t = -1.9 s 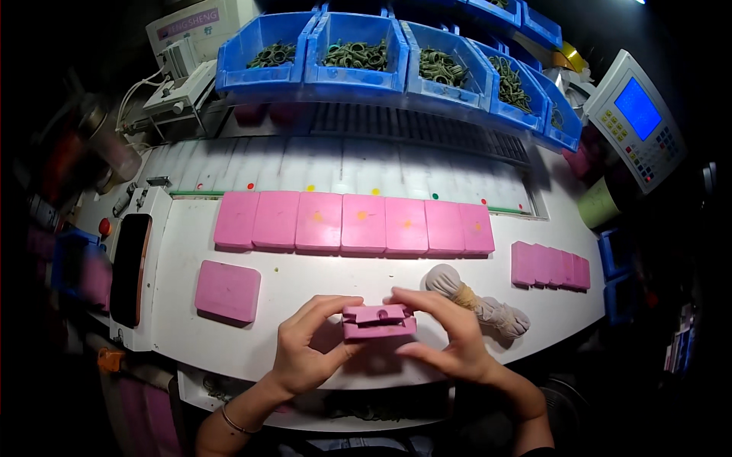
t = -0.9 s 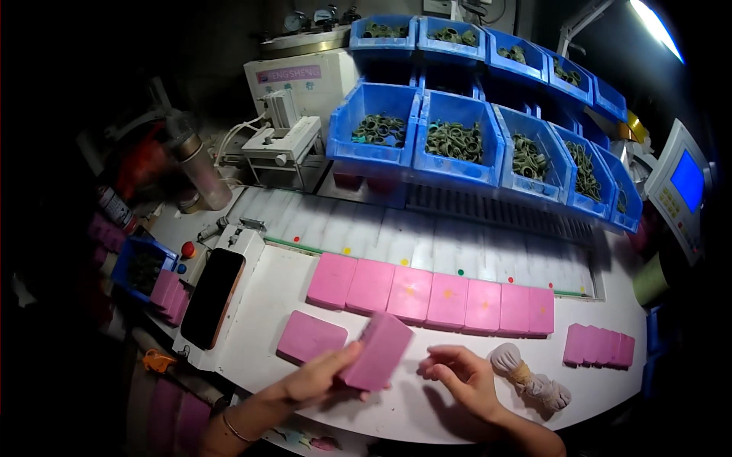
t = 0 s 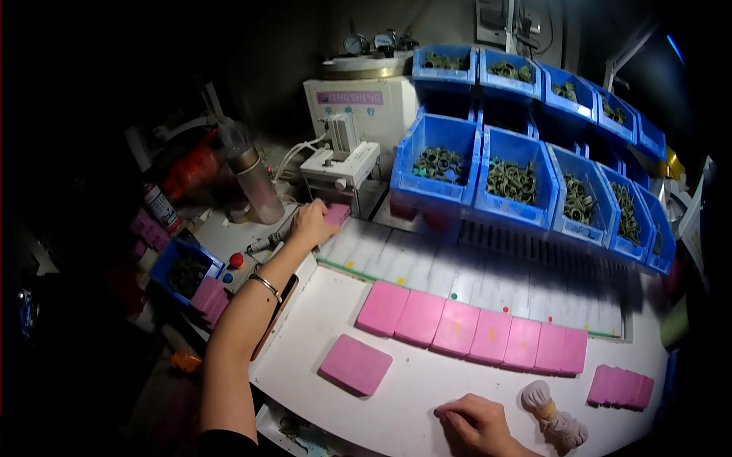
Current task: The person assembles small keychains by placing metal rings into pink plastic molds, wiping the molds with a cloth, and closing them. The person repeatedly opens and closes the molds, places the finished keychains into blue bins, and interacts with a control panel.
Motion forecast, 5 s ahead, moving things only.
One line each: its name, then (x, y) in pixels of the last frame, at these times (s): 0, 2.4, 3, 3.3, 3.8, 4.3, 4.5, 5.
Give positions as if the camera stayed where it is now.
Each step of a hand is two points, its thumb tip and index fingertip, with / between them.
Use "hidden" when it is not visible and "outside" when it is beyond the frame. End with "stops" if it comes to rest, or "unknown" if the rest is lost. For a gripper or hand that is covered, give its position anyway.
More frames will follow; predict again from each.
left hand: (335, 229)/(322, 213) (267, 237)/(272, 227) (253, 254)/(249, 248) (241, 260)/(233, 259) (241, 251)/(241, 248) (266, 247)/(268, 243) (307, 239)/(307, 237) (386, 229)/(378, 220)
right hand: (450, 415)/(443, 411) (453, 424)/(455, 419) (469, 425)/(468, 422) (462, 428)/(462, 425) (470, 427)/(470, 424) (559, 428)/(557, 417) (624, 382)/(620, 383) unknown

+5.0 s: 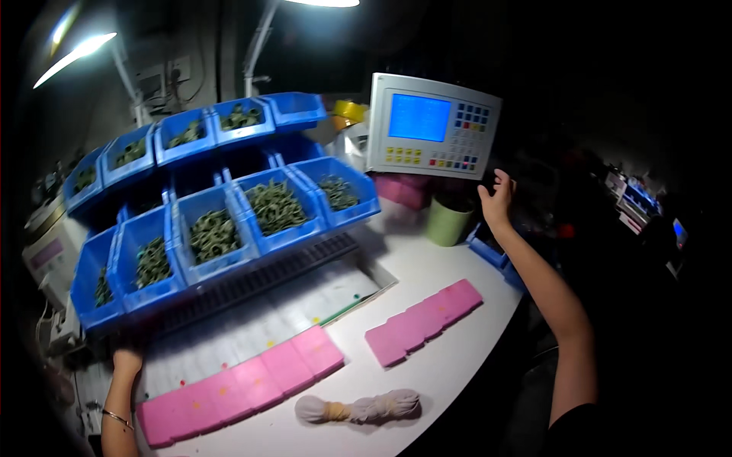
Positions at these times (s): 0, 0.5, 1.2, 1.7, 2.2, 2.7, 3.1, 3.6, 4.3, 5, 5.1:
pink rubber mold: hidden hidden hidden (146, 372) outside outside (83, 392) (94, 359) (87, 369) hidden hidden
pink rubber mold: outside outside outside outside outside outside outside outside outside (255, 452) (270, 451)
left hand: (139, 347)/(130, 342) (147, 331)/(140, 329) (143, 325)/(137, 325) (137, 380)/(143, 368) outside/(190, 424) outside/(158, 435) (108, 413)/(76, 378) (106, 367)/(91, 358) outside/(93, 435) outside/(219, 420) outside/(236, 424)
right hand: (481, 185)/(494, 170) (480, 168)/(480, 163) (465, 135)/(496, 131) (457, 132)/(491, 132) (291, 429)/(274, 418) outside outside outside outside outside/(266, 434) outside/(288, 444)

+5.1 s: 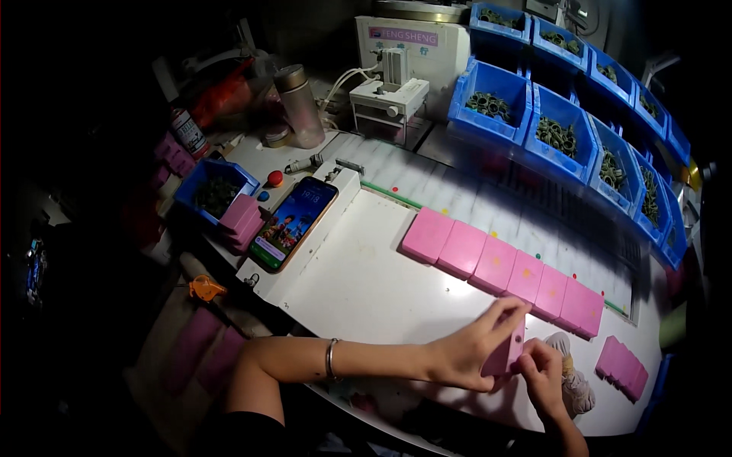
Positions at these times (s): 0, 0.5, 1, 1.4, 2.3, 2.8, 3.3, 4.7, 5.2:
dark green molded piece: hidden hidden hidden (508, 341) (516, 382) (529, 365) (520, 386) (514, 374) hidden
left hand: (489, 375)/(526, 305) (488, 381)/(521, 318) (494, 348)/(493, 333) (505, 309)/(498, 328) (510, 323)/(496, 328) (493, 314)/(509, 297) (514, 377)/(519, 361) (503, 366)/(508, 369) (244, 185)/(247, 177)
right hand: (503, 363)/(507, 349) (505, 369)/(493, 365) (502, 367)/(510, 331) (495, 362)/(517, 339) (512, 379)/(521, 367) (515, 384)/(508, 376) (532, 388)/(534, 369) (511, 391)/(494, 405) (469, 427)/(469, 423)

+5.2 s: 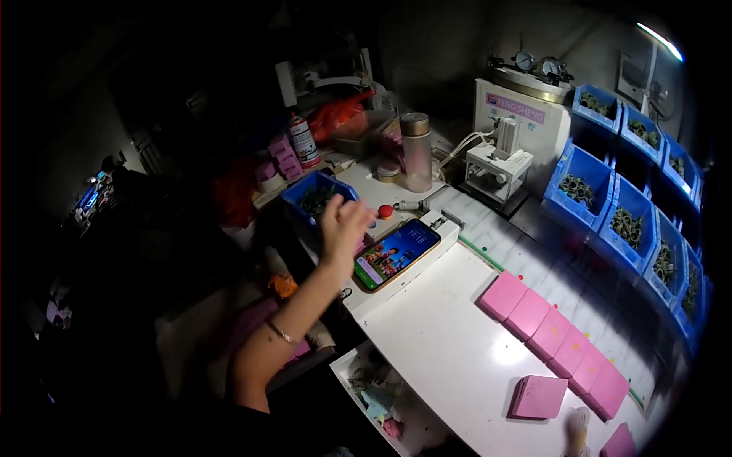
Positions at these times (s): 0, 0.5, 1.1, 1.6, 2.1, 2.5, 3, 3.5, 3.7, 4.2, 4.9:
pink rubber mold: (539, 398) (546, 398) (542, 419) (544, 415) (545, 417) (541, 423) stops
gray tied cloth bundle: (578, 432) (578, 432) (578, 432) (586, 425) (576, 425) (576, 418) (573, 427) outside outside outside (570, 439)
left hand: (367, 206)/(368, 200) (524, 416)/(541, 383) (525, 441)/(553, 398) (518, 443)/(559, 375) (517, 446)/(557, 374) (516, 446)/(556, 374) (507, 455)/(556, 383) (500, 456)/(557, 394) (498, 456)/(557, 395) (502, 456)/(560, 403) outside/(541, 438)
right hand: outside outside (555, 434)/(564, 414) (570, 439)/(586, 404) (558, 437)/(565, 406) (550, 432)/(555, 405) (559, 443)/(566, 407) outside/(541, 444) outside/(532, 447) outside/(533, 435) (554, 447)/(562, 421)

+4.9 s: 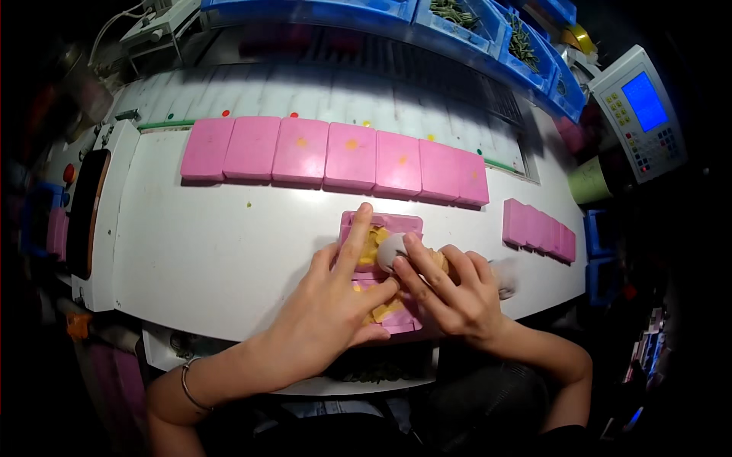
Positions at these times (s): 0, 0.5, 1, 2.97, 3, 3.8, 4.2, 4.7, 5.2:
pink rubber mold: (383, 273) (382, 272) (386, 268) (160, 83) (158, 84) (139, 82) hidden hidden hidden
gray tied cloth bundle: (443, 264) (470, 267) (459, 266) stops
left hand: (383, 329)/(396, 287) (382, 330)/(403, 266) (386, 317)/(385, 236) (170, 92)/(143, 80) (169, 92)/(140, 82) (146, 120)/(141, 100) (72, 185)/(70, 178) (72, 306)/(62, 286) (73, 303)/(67, 292)
right hand: (428, 284)/(406, 254) (460, 273)/(447, 235) (397, 259)/(394, 219) (335, 261)/(324, 259) (334, 261)/(323, 260) (333, 259)/(324, 258) (336, 249)/(330, 247) (341, 256)/(331, 254) (337, 258)/(331, 251)

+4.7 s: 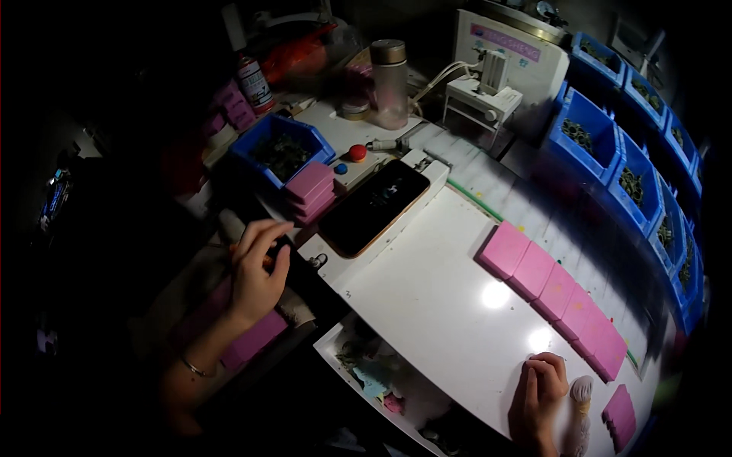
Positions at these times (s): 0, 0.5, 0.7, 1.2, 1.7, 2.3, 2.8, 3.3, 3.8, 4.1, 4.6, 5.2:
orange plastic tool: (236, 248) (236, 248) (236, 248) (236, 248) (242, 259) (213, 217) (223, 213) hidden hidden hidden hidden hidden
short row of pink molds: (620, 417) (620, 417) (620, 417) (620, 417) (620, 417) (620, 417) (620, 417) (620, 417) (615, 410) (605, 407) (614, 413) (627, 410)
left hand: (283, 247)/(289, 226) (261, 234)/(262, 222) (244, 207)/(247, 192) (261, 210)/(262, 205) (248, 246)/(250, 237) (200, 219)/(198, 214) (208, 211)/(209, 208) (231, 186)/(238, 174) (483, 308)/(521, 313) (582, 395)/(604, 396) (593, 425)/(620, 394) (602, 418)/(635, 381)
right hand: (534, 371)/(530, 366) (530, 370)/(529, 364) (530, 372)/(529, 362) (526, 375)/(527, 360) (520, 371)/(517, 359) (509, 364)/(505, 354) (501, 368)/(500, 357) (519, 400)/(524, 389) (622, 427)/(634, 413) (602, 448)/(628, 415) (600, 446)/(625, 413) (610, 441)/(641, 408)

